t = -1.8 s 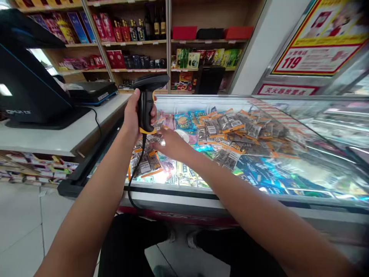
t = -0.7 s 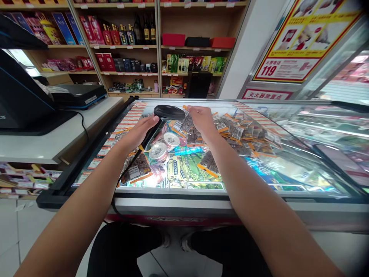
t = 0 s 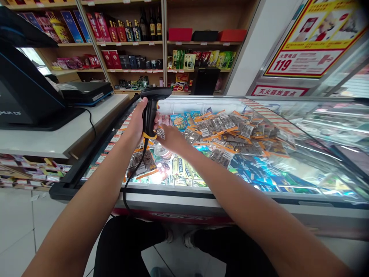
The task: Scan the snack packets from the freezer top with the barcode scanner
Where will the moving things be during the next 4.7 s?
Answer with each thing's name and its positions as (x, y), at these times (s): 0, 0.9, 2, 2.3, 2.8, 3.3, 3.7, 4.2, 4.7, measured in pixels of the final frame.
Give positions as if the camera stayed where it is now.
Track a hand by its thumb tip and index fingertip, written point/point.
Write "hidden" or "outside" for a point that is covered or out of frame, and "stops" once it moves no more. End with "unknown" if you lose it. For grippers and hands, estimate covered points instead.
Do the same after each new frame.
black and yellow barcode scanner: (151, 110) (174, 125) (143, 106) (162, 116) (163, 113) (151, 109) (139, 102) (147, 107) (162, 114)
orange-edged snack packet: (157, 135) (199, 110) hidden hidden hidden hidden hidden hidden hidden
orange-edged snack packet: hidden hidden (152, 146) (190, 116) (191, 116) (193, 124) hidden hidden hidden
orange-edged snack packet: (144, 164) (144, 164) (144, 164) (144, 164) (144, 164) (144, 164) (137, 162) (161, 129) (186, 117)
left hand: (146, 95)/(161, 108) (172, 120)/(168, 137) (136, 90)/(152, 105) (160, 108)/(165, 122) (162, 107)/(166, 122) (147, 96)/(158, 112) (128, 86)/(147, 102) (142, 92)/(154, 109) (162, 108)/(163, 123)
right hand: (154, 136)/(158, 127) (203, 102)/(201, 98) (151, 144)/(155, 137) (191, 105)/(196, 106) (195, 103)/(197, 106) (194, 115)/(198, 109) (140, 171)/(141, 154) (166, 131)/(166, 115) (188, 107)/(188, 107)

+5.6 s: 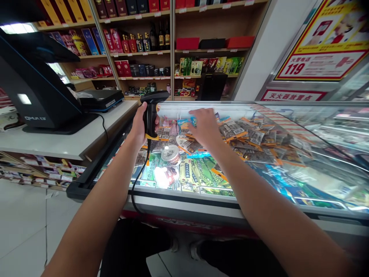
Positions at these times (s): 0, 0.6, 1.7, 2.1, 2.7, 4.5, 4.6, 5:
black and yellow barcode scanner: (152, 112) (150, 109) (177, 126) (177, 128) (160, 115) (172, 119) (169, 118) (140, 105)
orange-edged snack packet: hidden (164, 138) (205, 113) (205, 112) hidden hidden hidden hidden
left hand: (146, 98)/(158, 112) (142, 97)/(155, 111) (178, 122)/(174, 137) (176, 124)/(172, 139) (155, 106)/(167, 117) (170, 116)/(170, 129) (166, 113)/(167, 128) (130, 93)/(145, 108)
right hand: (188, 124)/(188, 115) (165, 144)/(170, 133) (206, 111)/(211, 111) (207, 111)/(213, 111) (200, 115)/(210, 99) (195, 123)/(190, 109) (196, 122)/(191, 111) (165, 135)/(167, 131)

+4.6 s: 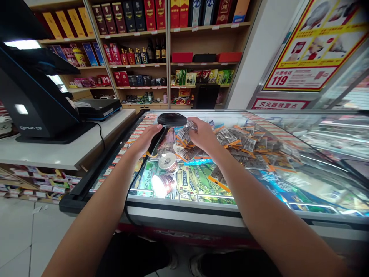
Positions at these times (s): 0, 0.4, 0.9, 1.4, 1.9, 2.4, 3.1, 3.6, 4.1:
black and yellow barcode scanner: (165, 128) (138, 115) (143, 117) (167, 128) (178, 140) (158, 126) (174, 138) (130, 114) (132, 114)
orange-edged snack packet: hidden hidden hidden (196, 131) (202, 124) (203, 126) (205, 124) hidden hidden
left hand: (163, 124)/(164, 137) (128, 105)/(142, 118) (135, 108)/(149, 119) (166, 124)/(169, 138) (177, 138)/(174, 149) (154, 121)/(160, 135) (171, 133)/(170, 147) (119, 102)/(137, 114) (122, 104)/(138, 117)
right hand: (191, 131)/(186, 120) (162, 143)/(163, 139) (147, 146)/(152, 137) (198, 124)/(201, 123) (205, 120)/(208, 121) (206, 120)/(211, 120) (207, 118)/(212, 120) (163, 139)/(162, 134) (142, 151)/(146, 140)

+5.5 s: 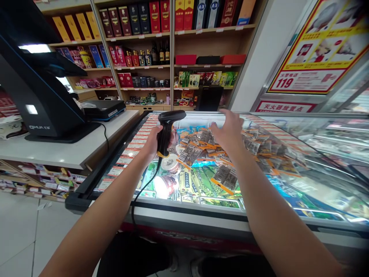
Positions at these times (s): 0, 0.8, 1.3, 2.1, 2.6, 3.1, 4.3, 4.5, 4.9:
black and yellow barcode scanner: (167, 129) (222, 117) (212, 144) (217, 140) (214, 140) (213, 143) (211, 143) (212, 142) (214, 141)
orange-edged snack packet: hidden (187, 148) (176, 134) (164, 136) hidden hidden hidden hidden hidden
orange-edged snack packet: hidden hidden hidden hidden (191, 142) hidden (183, 128) (181, 127) (159, 135)
left hand: (164, 125)/(173, 131) (192, 155)/(183, 151) (179, 137)/(171, 139) (162, 136)/(159, 131) (190, 146)/(187, 147) unknown
right hand: (212, 123)/(218, 113) (222, 101)/(217, 114) (203, 140)/(207, 146) (207, 135)/(210, 140) (205, 135)/(207, 140) (202, 137)/(206, 143) (200, 142)/(206, 147) (201, 139)/(205, 144) (204, 135)/(206, 140)

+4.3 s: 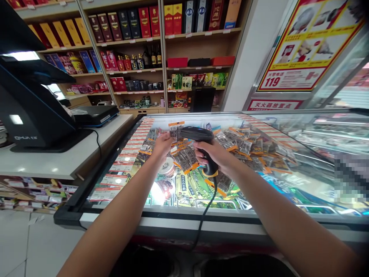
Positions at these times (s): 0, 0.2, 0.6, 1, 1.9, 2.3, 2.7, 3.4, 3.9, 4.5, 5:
orange-edged snack packet: (176, 132) (174, 131) (153, 139) hidden hidden hidden hidden hidden hidden hidden hidden
left hand: (178, 139)/(178, 137) (172, 136)/(173, 137) (158, 146)/(151, 142) (157, 147)/(153, 138) (161, 126)/(158, 121) (155, 126)/(151, 120) (154, 141)/(153, 131) (177, 137)/(172, 135) (177, 136)/(170, 133) (174, 140)/(165, 136) (179, 152)/(178, 144)
right hand: (191, 145)/(198, 150) (192, 143)/(197, 147) (196, 138)/(198, 143) (195, 137)/(198, 142) (192, 147)/(196, 152) (192, 146)/(196, 151) (194, 144)/(197, 147) (193, 144)/(196, 148) (194, 142)/(199, 147) (199, 135)/(202, 141) (196, 140)/(200, 144)

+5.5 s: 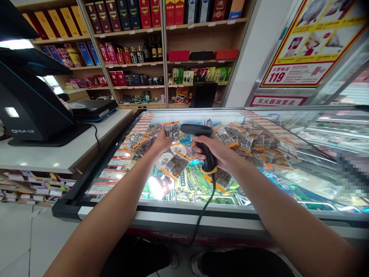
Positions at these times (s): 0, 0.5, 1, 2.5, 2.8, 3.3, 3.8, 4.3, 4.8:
black and yellow barcode scanner: (203, 142) (202, 142) (206, 139) (218, 129) (211, 135) (205, 140) (212, 136) (212, 134) (204, 142)
orange-edged snack packet: hidden hidden hidden (198, 140) (182, 125) (172, 116) (153, 135) hidden hidden
orange-edged snack packet: hidden hidden hidden hidden hidden hidden hidden (198, 156) (175, 131)
left hand: (174, 140)/(172, 133) (168, 136)/(165, 129) (183, 162)/(175, 154) (199, 143)/(195, 145) (181, 134)/(179, 134) (174, 129)/(170, 129) (152, 133)/(146, 132) (203, 165)/(193, 156) (177, 136)/(172, 129)
right hand: (191, 139)/(197, 145) (191, 139)/(198, 145) (196, 135)/(199, 139) (210, 124)/(213, 127) (201, 131)/(205, 135) (192, 139)/(200, 143) (200, 132)/(205, 135) (202, 130)/(205, 133) (194, 141)/(198, 145)

